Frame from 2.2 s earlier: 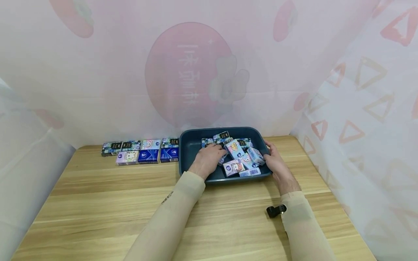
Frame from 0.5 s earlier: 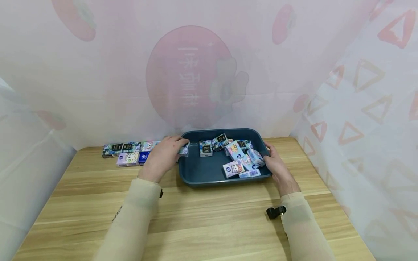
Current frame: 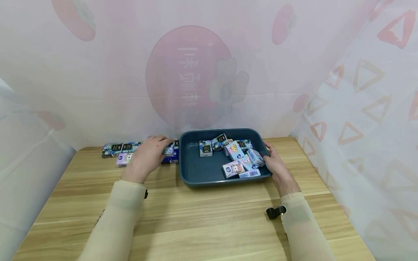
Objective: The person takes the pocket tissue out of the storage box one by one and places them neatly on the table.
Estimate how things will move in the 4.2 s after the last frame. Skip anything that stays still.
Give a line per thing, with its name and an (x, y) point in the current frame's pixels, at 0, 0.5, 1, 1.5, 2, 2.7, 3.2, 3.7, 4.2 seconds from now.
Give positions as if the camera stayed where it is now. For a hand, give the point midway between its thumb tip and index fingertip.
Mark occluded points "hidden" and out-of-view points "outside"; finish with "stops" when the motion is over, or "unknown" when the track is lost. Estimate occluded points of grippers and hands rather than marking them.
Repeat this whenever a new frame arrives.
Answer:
dark blue floral tissue pack with black label: (168, 151) (147, 152) (128, 153) (113, 155) (106, 159) (106, 164) (108, 162) (110, 161) hidden
left hand: (164, 147) (144, 150) (125, 152) (110, 154) (103, 157) (102, 164) (105, 161) (109, 159) (133, 152)

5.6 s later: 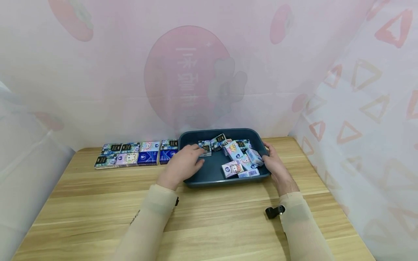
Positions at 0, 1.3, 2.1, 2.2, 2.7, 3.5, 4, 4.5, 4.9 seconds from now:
purple cartoon tissue pack: (232, 168) (234, 168) (231, 168) (229, 167) (219, 164) (200, 157) (185, 155) (172, 155) (163, 159)
left hand: (200, 157) (229, 168) (225, 169) (224, 168) (212, 165) (193, 159) (179, 157) (168, 158) (161, 161)

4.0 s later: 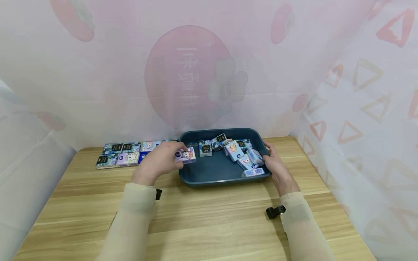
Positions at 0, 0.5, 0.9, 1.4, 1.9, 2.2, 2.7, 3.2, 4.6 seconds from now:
purple cartoon tissue pack: (185, 155) (172, 155) (164, 159) (167, 164) (169, 166) (169, 166) (166, 166) stops
left hand: (180, 157) (169, 158) (162, 161) (163, 166) (165, 168) (164, 168) (169, 151) (181, 151) (200, 152)

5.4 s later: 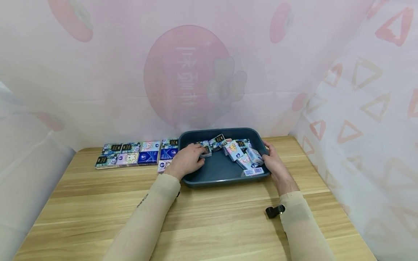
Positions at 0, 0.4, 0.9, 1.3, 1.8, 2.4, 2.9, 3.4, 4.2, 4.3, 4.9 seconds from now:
dark blue floral tissue pack with black label: (205, 149) (205, 152) (205, 155) (202, 158) (204, 158) (203, 154) (193, 150) (174, 149) (152, 155) (151, 157) (150, 165)
left hand: (201, 156) (203, 158) (203, 158) (201, 160) (202, 158) (201, 152) (194, 149) (175, 146) (153, 156) (152, 157) (150, 165)

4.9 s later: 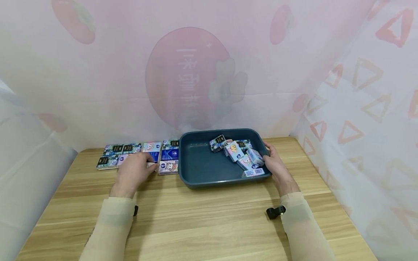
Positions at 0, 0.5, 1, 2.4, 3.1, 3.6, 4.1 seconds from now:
left hand: (151, 165) (149, 169) (148, 173) (179, 160) (205, 159) (221, 157) (232, 157)

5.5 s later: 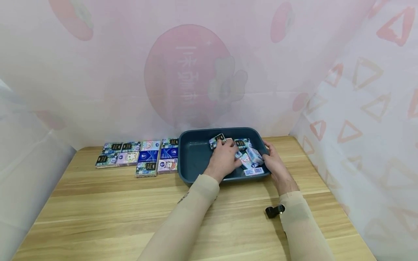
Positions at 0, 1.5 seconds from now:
light blue cartoon tissue pack: (235, 152) (197, 144)
left hand: (234, 155) (196, 144)

